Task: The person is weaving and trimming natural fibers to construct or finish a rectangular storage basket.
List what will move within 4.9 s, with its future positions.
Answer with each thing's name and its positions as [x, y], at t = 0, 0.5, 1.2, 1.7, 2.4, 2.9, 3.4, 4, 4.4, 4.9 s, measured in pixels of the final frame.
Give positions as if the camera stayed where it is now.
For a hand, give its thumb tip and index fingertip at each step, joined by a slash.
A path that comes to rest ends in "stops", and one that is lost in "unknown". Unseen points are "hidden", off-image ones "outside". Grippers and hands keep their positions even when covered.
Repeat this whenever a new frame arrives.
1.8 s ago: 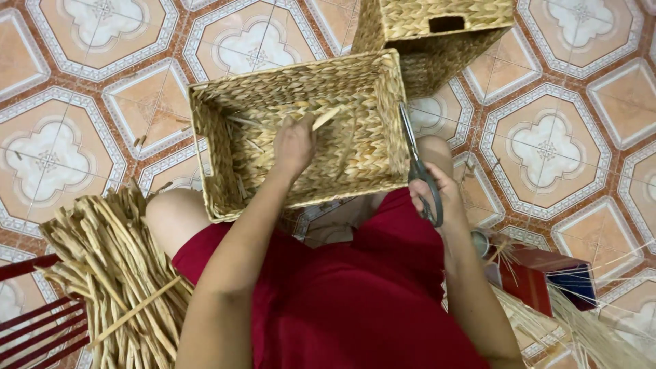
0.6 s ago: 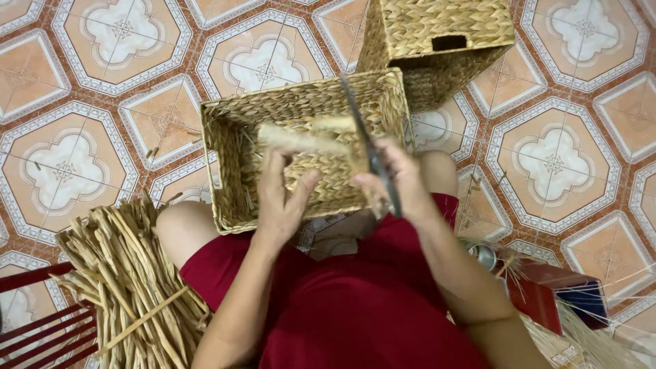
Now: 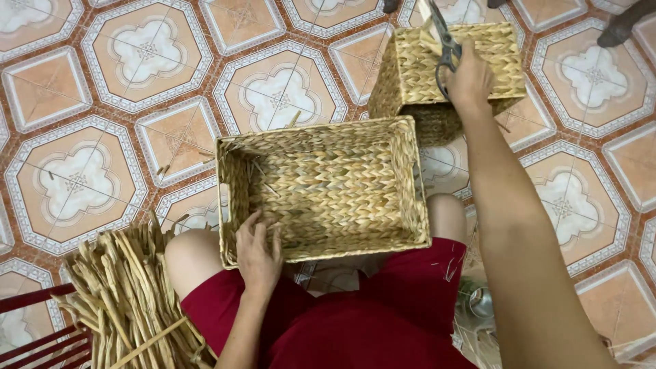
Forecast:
rectangular woven basket: [324, 191] [321, 190] [328, 194] [440, 224] [509, 233] [425, 223] [357, 218] [338, 203] [329, 208] [326, 207]
dark-handled scissors: [447, 49] [433, 69] [422, 102] [422, 102] [422, 102] [422, 102] [422, 102] [422, 102] [422, 102] [430, 76]
small bunch of fiber offcuts: [430, 36] [420, 59] [419, 119] stops
left hand: [279, 228]/[271, 219] [265, 222]/[259, 213] [229, 201]/[218, 180] [261, 196]/[271, 169] [337, 136]/[379, 125] [239, 159]/[272, 146] [163, 188]/[201, 144] [200, 178]/[217, 148] [212, 192]/[203, 172] [215, 199]/[199, 175]
right hand: [449, 70]/[463, 49] [432, 92]/[455, 63] [433, 170]/[439, 153] outside/[618, 199] outside/[654, 220] [646, 244]/[565, 177] [534, 221]/[495, 174] [483, 226]/[456, 201] [471, 158]/[465, 151] [444, 105]/[448, 83]

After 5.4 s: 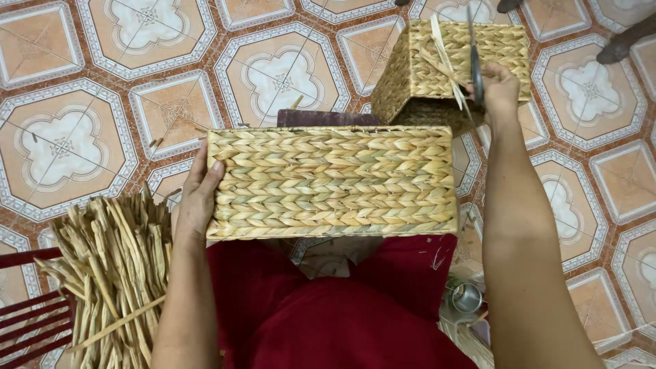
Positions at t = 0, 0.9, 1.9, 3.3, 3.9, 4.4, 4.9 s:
rectangular woven basket: [331, 182] [330, 187] [328, 175] [333, 174] [339, 171] [334, 159] [328, 159]
dark-handled scissors: [476, 59] [505, 117] [509, 229] [202, 304] [387, 256] [482, 191] [475, 183]
left hand: [223, 162]/[209, 141] [217, 168]/[203, 147] [181, 211]/[181, 196] [219, 247]/[204, 248] [188, 205]/[171, 184] [222, 159]/[223, 142] [218, 159]/[216, 141]
right hand: [478, 77]/[481, 66] [490, 112]/[492, 110] [524, 212]/[524, 209] [303, 276]/[275, 240] [421, 229]/[440, 198] [452, 184]/[478, 166] [441, 178]/[467, 158]

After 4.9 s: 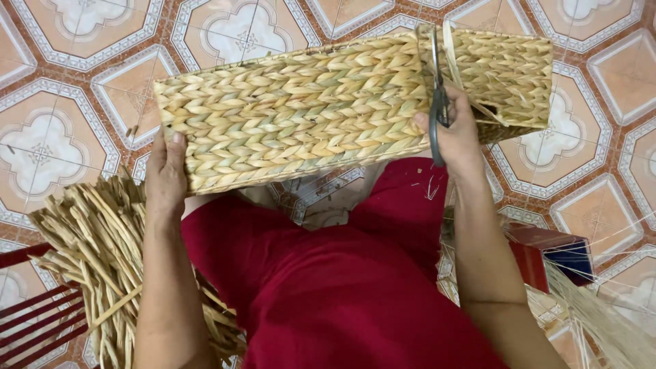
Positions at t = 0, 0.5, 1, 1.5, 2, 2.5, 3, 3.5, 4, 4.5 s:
rectangular woven basket: [295, 113] [294, 116] [297, 117] [297, 123] [309, 114] [305, 158] [306, 170] [306, 164] [305, 168] [318, 171]
dark-handled scissors: [438, 97] [422, 80] [443, 112] [445, 122] [464, 92] [452, 143] [452, 162] [449, 163] [450, 161] [453, 159]
left hand: [179, 132]/[174, 115] [179, 135]/[173, 118] [362, 172]/[370, 143] [381, 173]/[405, 148] [200, 88]/[184, 59] [353, 127]/[346, 110] [374, 141]/[363, 137] [419, 145]/[402, 128] [346, 75]/[336, 90] [277, 155]/[266, 153]
right hand: [415, 114]/[439, 89] [398, 100]/[428, 72] [416, 141]/[437, 111] [425, 140]/[439, 116] [437, 104]/[449, 90] [422, 161]/[444, 132] [421, 180]/[443, 153] [420, 182]/[443, 154] [422, 181]/[441, 156] [426, 182]/[443, 153]

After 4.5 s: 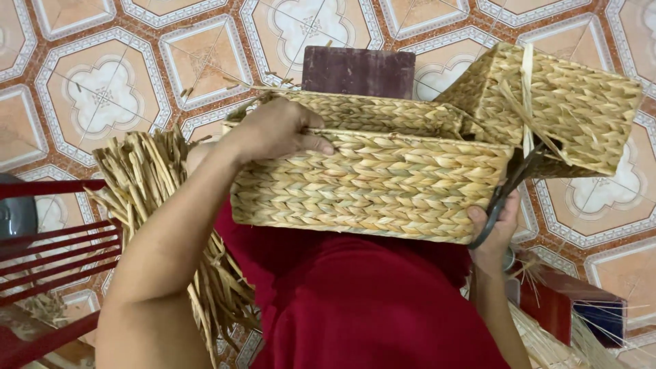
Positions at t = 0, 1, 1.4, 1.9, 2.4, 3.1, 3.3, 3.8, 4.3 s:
rectangular woven basket: [364, 172] [359, 164] [357, 136] [352, 92] [364, 101] [362, 114] [370, 122] [358, 109] [369, 106]
dark-handled scissors: [506, 191] [514, 182] [539, 165] [507, 143] [496, 148] [493, 158] [501, 173] [519, 154] [544, 108]
left hand: [329, 149]/[316, 144] [248, 85]/[237, 83] [216, 117]/[242, 92] [234, 137]/[235, 81] [262, 126]/[257, 98] [261, 129]/[252, 103] [257, 137]/[246, 108] [264, 115]/[255, 90] [292, 131]/[291, 109]
right hand: [472, 207]/[497, 182] [506, 200]/[506, 175] [527, 181]/[505, 153] [491, 152]/[496, 139] [477, 154]/[486, 141] [466, 170]/[484, 152] [469, 185]/[490, 160] [496, 154]/[512, 141] [531, 128]/[561, 109]

